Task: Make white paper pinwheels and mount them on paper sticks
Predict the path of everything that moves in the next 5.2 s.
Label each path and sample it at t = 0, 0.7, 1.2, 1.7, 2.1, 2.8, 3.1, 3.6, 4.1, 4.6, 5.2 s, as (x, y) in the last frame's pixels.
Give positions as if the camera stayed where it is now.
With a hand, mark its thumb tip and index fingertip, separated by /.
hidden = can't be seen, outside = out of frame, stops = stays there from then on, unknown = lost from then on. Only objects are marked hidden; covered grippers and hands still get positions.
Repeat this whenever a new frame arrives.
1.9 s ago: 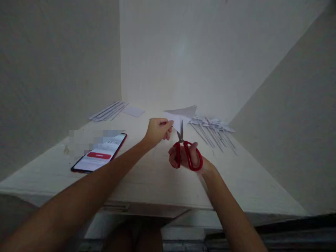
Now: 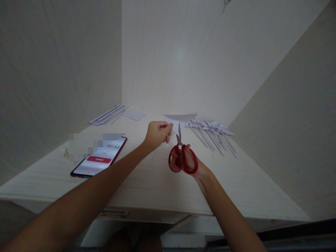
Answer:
red-handled scissors: (181, 151) (182, 151) (182, 151) (182, 150) (182, 150) (200, 144) (195, 145) (201, 144) (196, 144) (197, 144) (193, 141)
creased white paper square: (178, 121) (178, 121) (178, 121) (178, 121) (178, 120) (174, 133) (177, 134) (193, 130) (185, 132) (181, 132) (172, 123)
left hand: (173, 124)/(170, 135) (173, 124)/(170, 134) (173, 124)/(170, 134) (173, 125)/(170, 135) (173, 124)/(171, 134) (166, 130)/(165, 132) (170, 130)/(169, 133) (169, 129)/(170, 129) (178, 137)/(177, 143) (179, 137)/(175, 147) (167, 130)/(165, 138)
right hand: (189, 142)/(175, 159) (188, 142)/(176, 159) (188, 142)/(176, 159) (187, 141)/(178, 159) (187, 142)/(178, 159) (187, 142)/(187, 137) (184, 142)/(189, 148) (191, 139)/(195, 145) (187, 140)/(190, 148) (187, 139)/(189, 144) (186, 141)/(190, 142)

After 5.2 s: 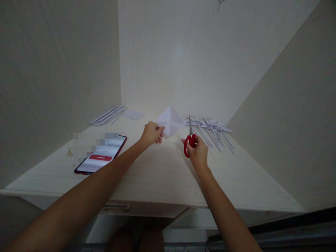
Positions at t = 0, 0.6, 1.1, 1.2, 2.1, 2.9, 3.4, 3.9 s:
red-handled scissors: (191, 139) (185, 144) (181, 149) stops
left hand: (165, 128)/(163, 136) (164, 122)/(163, 130) stops
right hand: (183, 139)/(188, 139) (173, 147)/(180, 142) (186, 143)/(170, 154) (184, 143)/(169, 154) stops

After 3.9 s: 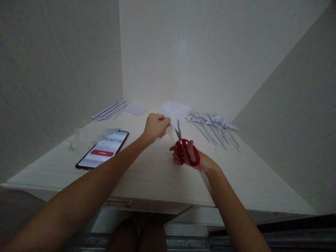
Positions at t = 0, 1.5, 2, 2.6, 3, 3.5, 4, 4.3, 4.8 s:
right hand: (188, 138)/(173, 151) (188, 138)/(173, 152) (188, 138)/(173, 152) (188, 137)/(174, 152) (186, 138)/(175, 152) (186, 138)/(178, 151) stops

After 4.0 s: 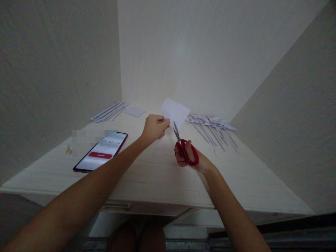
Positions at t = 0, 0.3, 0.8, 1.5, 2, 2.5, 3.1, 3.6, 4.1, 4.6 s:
red-handled scissors: (183, 146) (183, 146) (183, 146) (184, 146) (184, 146) (185, 147) (195, 144) (195, 147) (198, 149) (198, 149)
creased white paper square: (175, 113) (175, 112) (175, 112) (175, 112) (176, 113) (175, 115) (172, 118) (173, 141) (179, 152) (178, 158)
left hand: (168, 121)/(167, 127) (168, 120)/(168, 127) (169, 121)/(167, 127) (169, 121)/(167, 128) (169, 121)/(167, 129) (168, 122)/(167, 129) (165, 123)/(162, 125) (167, 137)/(171, 130) (170, 155)/(172, 153) (169, 158)/(175, 160)
right hand: (186, 138)/(177, 152) (186, 138)/(177, 152) (185, 138)/(179, 153) (184, 138)/(179, 154) (184, 139)/(179, 155) (183, 140)/(181, 157) (192, 144)/(193, 148) (196, 148)/(198, 148) (187, 139)/(184, 149) (183, 151)/(182, 152)

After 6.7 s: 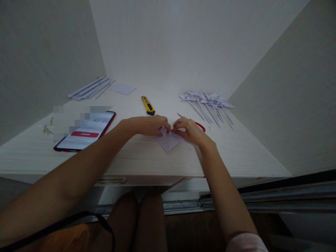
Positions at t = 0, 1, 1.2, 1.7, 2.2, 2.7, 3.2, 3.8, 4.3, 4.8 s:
left hand: (161, 134)/(168, 135) (159, 135)/(167, 139) (160, 139)/(164, 140) (159, 140)/(163, 141) (162, 137)/(166, 141) (160, 131)/(165, 137) (159, 131)/(168, 135) (159, 131)/(168, 138) stops
right hand: (174, 132)/(172, 133) (185, 120)/(179, 118) (184, 121)/(185, 126) (180, 127)/(179, 128) (175, 132)/(170, 134) (171, 134)/(169, 136) (171, 135)/(168, 137) (171, 134)/(167, 136) (171, 135)/(168, 136) (186, 140)/(178, 136)

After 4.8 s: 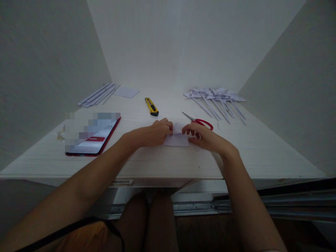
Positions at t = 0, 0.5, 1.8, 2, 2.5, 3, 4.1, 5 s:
left hand: (164, 134)/(171, 140) (165, 134)/(170, 139) (171, 137)/(174, 135) (171, 136)/(176, 136) (172, 136)/(175, 134) (172, 135)/(176, 135) (175, 154)/(173, 148) (177, 147)/(179, 148)
right hand: (191, 140)/(182, 136) (183, 134)/(174, 135) (178, 134)/(175, 136) (178, 135)/(174, 136) (178, 135)/(175, 137) (180, 134)/(175, 137) (187, 133)/(177, 138) (188, 133)/(177, 138)

